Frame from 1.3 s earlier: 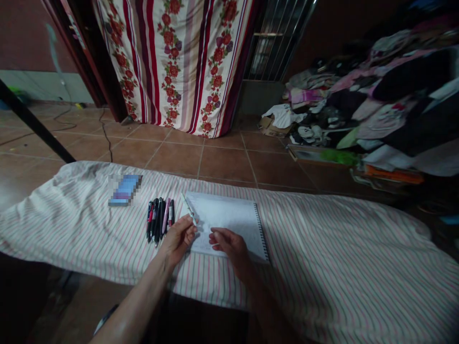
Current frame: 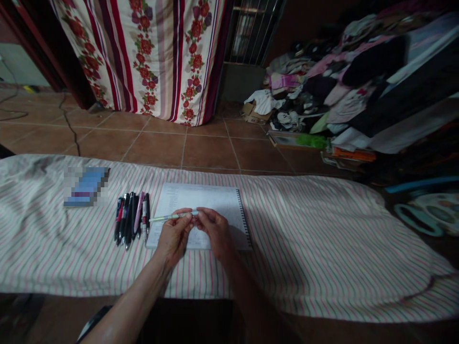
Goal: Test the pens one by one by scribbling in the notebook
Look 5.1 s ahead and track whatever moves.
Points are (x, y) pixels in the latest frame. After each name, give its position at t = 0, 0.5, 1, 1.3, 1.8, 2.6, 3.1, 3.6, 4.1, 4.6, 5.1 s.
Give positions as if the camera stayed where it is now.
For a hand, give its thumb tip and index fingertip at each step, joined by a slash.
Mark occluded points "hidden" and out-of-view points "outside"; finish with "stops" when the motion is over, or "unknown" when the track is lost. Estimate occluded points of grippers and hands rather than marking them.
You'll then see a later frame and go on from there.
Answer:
right hand: (198, 212)/(196, 210) (198, 212)/(196, 217) (196, 213)/(196, 215) (195, 213)/(194, 207) (196, 211)/(196, 219) (196, 214)/(196, 215) (197, 211)/(195, 217) (198, 213)/(198, 220) (197, 212)/(194, 212) (200, 212)/(199, 219) (197, 214)/(196, 213)

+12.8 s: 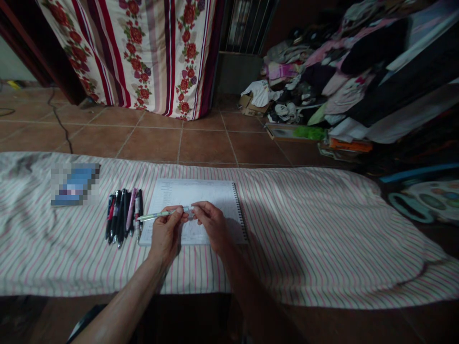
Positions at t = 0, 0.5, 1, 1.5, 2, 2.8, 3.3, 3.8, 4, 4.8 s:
right hand: (194, 209)/(192, 207) (197, 207)/(195, 204) (200, 206)/(197, 203) (201, 204)/(198, 203) (204, 203)/(203, 201) (231, 202)/(230, 199) (232, 205)/(229, 201) (238, 204)/(232, 199) (239, 202)/(234, 197) (220, 213)/(218, 216)

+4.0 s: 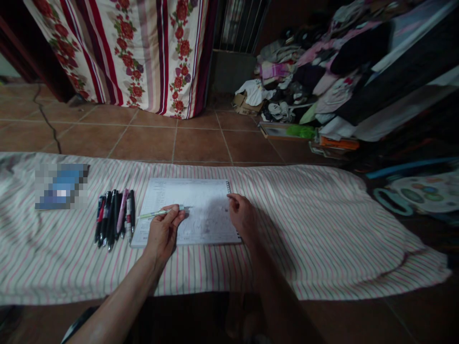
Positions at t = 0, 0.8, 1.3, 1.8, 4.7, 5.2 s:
light green and white pen: (162, 212) (164, 212) (164, 212) (164, 212) (153, 219) (149, 219)
left hand: (177, 209)/(176, 207) (177, 210)/(177, 208) (177, 209)/(177, 208) (177, 209)/(177, 208) (174, 213)/(170, 213) (170, 215)/(168, 214)
right hand: (233, 200)/(227, 195) (213, 211)/(211, 214) (220, 202)/(216, 202) (232, 194)/(229, 192) unknown

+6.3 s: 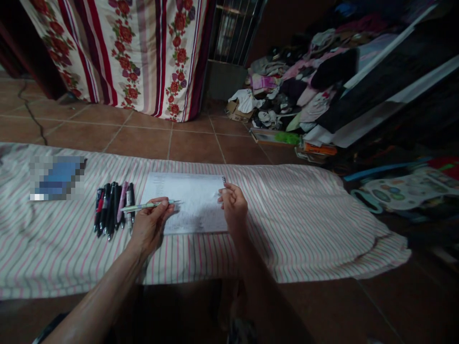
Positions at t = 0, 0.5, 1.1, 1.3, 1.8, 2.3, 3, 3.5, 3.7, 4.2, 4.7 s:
light green and white pen: (150, 205) (159, 202) (166, 202) (166, 202) (166, 202) (164, 202) stops
left hand: (168, 203)/(165, 200) (173, 202)/(173, 198) (182, 201)/(179, 198) (182, 202)/(181, 199) (181, 203)/(181, 200) (178, 202)/(179, 199) stops
right hand: (223, 190)/(223, 186) (214, 192)/(212, 187) (195, 203)/(191, 198) (196, 203)/(192, 200) (198, 201)/(194, 201) (203, 199)/(199, 198) (201, 200)/(196, 199) (204, 199)/(199, 198) (209, 196)/(204, 196) (215, 200)/(212, 200) (217, 202)/(214, 201)

